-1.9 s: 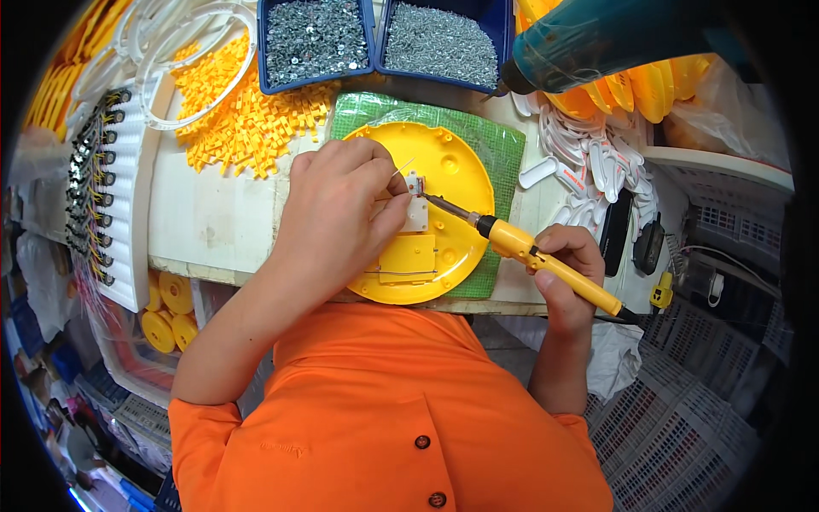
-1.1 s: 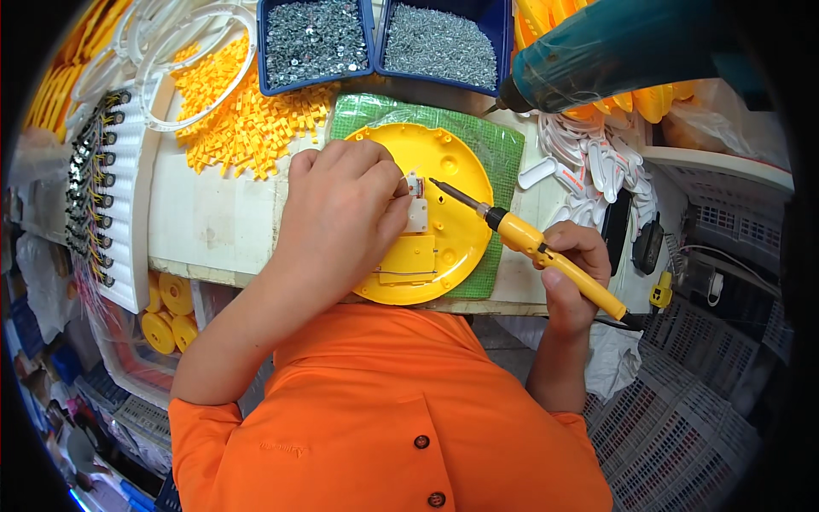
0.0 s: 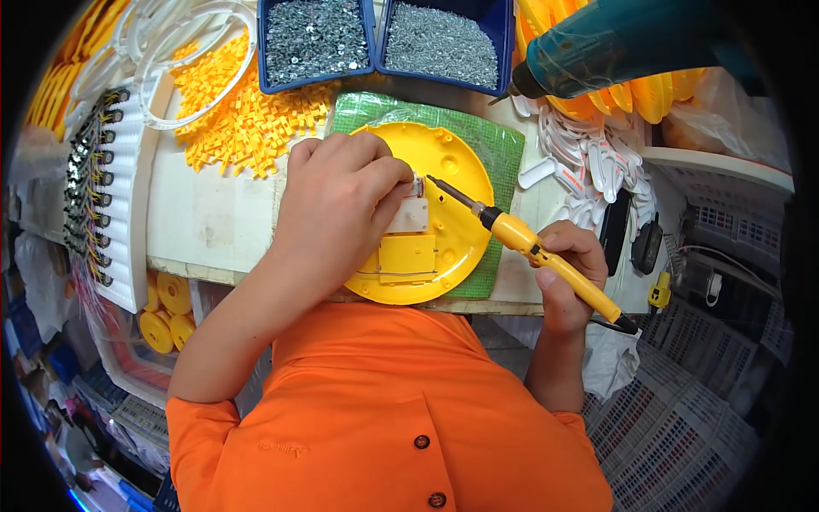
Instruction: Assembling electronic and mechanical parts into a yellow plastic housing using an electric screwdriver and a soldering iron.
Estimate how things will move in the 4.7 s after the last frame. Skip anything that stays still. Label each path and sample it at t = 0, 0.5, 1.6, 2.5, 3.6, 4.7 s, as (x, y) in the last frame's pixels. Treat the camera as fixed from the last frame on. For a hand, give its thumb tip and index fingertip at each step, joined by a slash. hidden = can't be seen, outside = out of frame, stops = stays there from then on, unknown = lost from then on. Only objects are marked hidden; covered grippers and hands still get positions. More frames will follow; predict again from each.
yellow soldering iron: (527, 244) (520, 245) (652, 303) (680, 302) stops
left hand: (403, 189)/(400, 182) (404, 185)/(396, 184) (367, 182)/(360, 181) (325, 162)/(325, 140) (302, 128)/(295, 122) (327, 225)/(332, 202)
right hand: (540, 277)/(546, 245) (533, 275)/(536, 244) (657, 320)/(665, 308) (617, 283)/(618, 275) (347, 236)/(346, 207) (350, 231)/(343, 188)

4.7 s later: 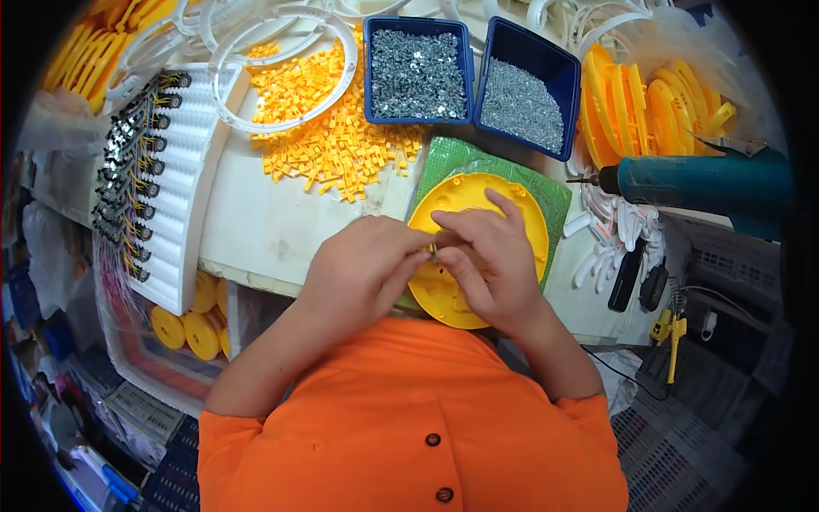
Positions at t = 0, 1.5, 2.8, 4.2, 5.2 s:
yellow round cover with center hole: hidden hidden hidden (743, 288) (231, 231)
small white curved label strip: (403, 191) hidden hidden (495, 175) (495, 175)
left hand: (416, 257)/(427, 238) (392, 251)/(428, 239) (439, 268)/(442, 219) (424, 267)/(425, 223) (176, 288)/(187, 243)
right hand: (436, 264)/(437, 227) (481, 266)/(492, 219) (506, 193)/(501, 170) (763, 329)/(779, 325) (301, 104)/(295, 98)

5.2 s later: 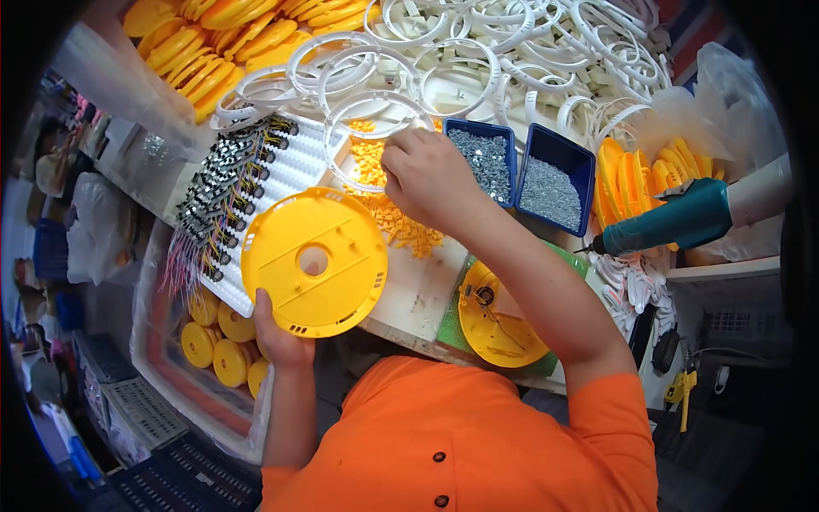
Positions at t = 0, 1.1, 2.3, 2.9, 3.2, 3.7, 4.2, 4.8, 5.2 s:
yellow round base with battery compartment: (504, 314) (504, 314) (504, 314) (504, 314) (504, 314) (471, 333) (490, 324) (515, 311) (532, 301)
yellow round cover with center hole: (314, 262) (474, 320) (499, 269) (513, 327) (582, 337) (525, 303) (519, 301) (520, 304) (536, 314)
white plastic ring: (377, 141) (492, 332) (500, 267) (514, 327) (577, 337) hidden hidden hidden hidden
small white curved label strip: (529, 248) (529, 248) (529, 248) (529, 248) hidden hidden hidden hidden (571, 271)
left hand: (252, 294)/(269, 262) (421, 291)/(435, 268) (434, 243)/(441, 237) (462, 268)/(471, 269) (475, 275)/(476, 249) (464, 295)/(471, 268) (460, 291)/(475, 267) (477, 292)/(479, 267) (501, 305)/(503, 255)
right hand: (395, 176)/(392, 170) (554, 303)/(552, 283) (524, 339)/(521, 307) (587, 305)/(554, 293) (579, 334)/(564, 315) (531, 326)/(540, 297) (526, 330)/(526, 303) (524, 332)/(526, 306) (596, 304)/(581, 274)

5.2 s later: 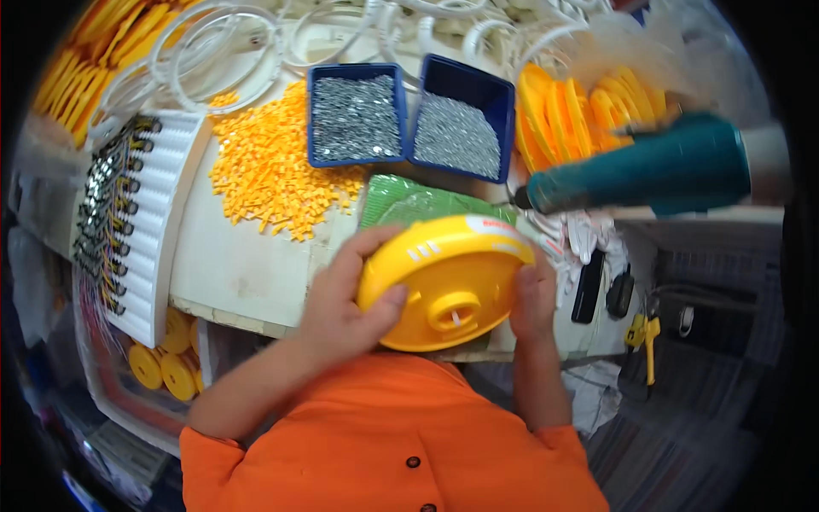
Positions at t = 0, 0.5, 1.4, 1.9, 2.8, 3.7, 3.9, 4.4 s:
left hand: (399, 290)/(392, 227) (373, 316)/(401, 304) (448, 141)/(441, 130) (421, 216)/(421, 206) (399, 292)/(399, 283) (437, 137)/(435, 127) (439, 161)/(430, 150) (418, 195)/(412, 192)
right hand: (528, 272)/(506, 229) (473, 322)/(471, 308) (505, 201)/(503, 187) (479, 269)/(480, 260) (495, 250)/(498, 241) (490, 160)/(492, 154) (495, 202)/(500, 198) (493, 226)/(484, 207)

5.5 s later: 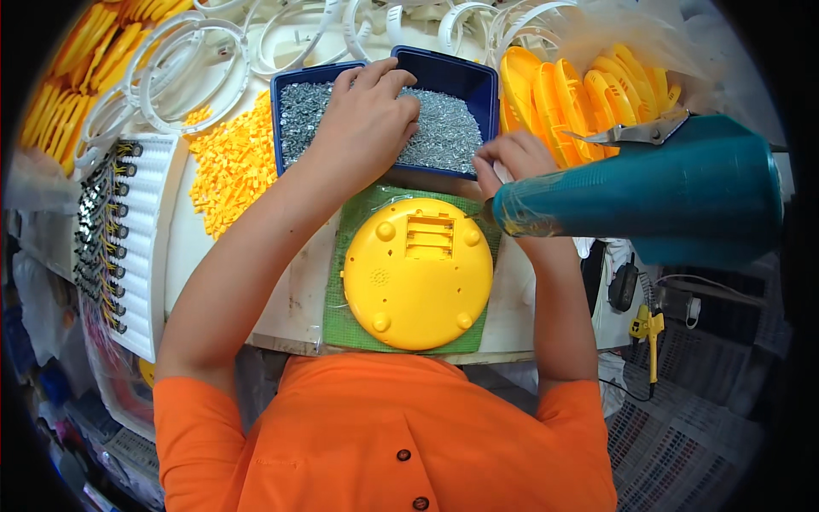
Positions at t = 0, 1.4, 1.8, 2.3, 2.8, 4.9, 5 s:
teal electric screwdriver: (640, 195) (640, 195) (640, 195) (640, 195) (640, 195) (589, 291) (591, 296)
left hand: (408, 124)/(407, 112) (337, 260)/(340, 251) (346, 268)/(349, 258) (418, 124)/(425, 104) (428, 118)/(422, 106) (469, 243)/(451, 212) (472, 240)/(454, 210)
right hand: (482, 168)/(486, 161) (428, 97)/(436, 93) (465, 130)/(461, 122) (512, 282)/(514, 273) (459, 346)/(465, 339) (634, 344)/(541, 231) (629, 349)/(534, 230)

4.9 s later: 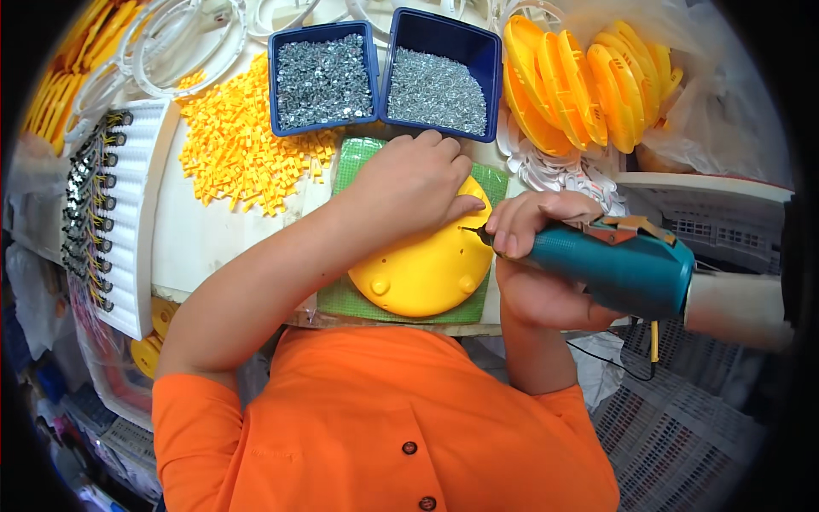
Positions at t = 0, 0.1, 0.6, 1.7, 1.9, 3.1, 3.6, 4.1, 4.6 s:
teal electric screwdriver: (595, 260) (597, 265) (575, 263) (524, 307) (525, 302) (498, 216) (537, 141) (521, 154) (566, 177)
left hand: (471, 207)/(452, 176) (474, 204)/(455, 174) (473, 206)/(451, 178) (481, 212)/(455, 188) (485, 215)/(461, 183) (391, 233)/(348, 167) (416, 195)/(401, 143) (411, 194)/(405, 147) (479, 209)/(462, 176)
right hand: (650, 306)/(553, 182) (646, 311)/(546, 181) (603, 284)/(516, 206) (423, 302)/(385, 250) (420, 291)/(389, 265) (497, 241)/(343, 168) (588, 153)/(424, 85) (578, 177)/(437, 88) (629, 209)/(526, 117)

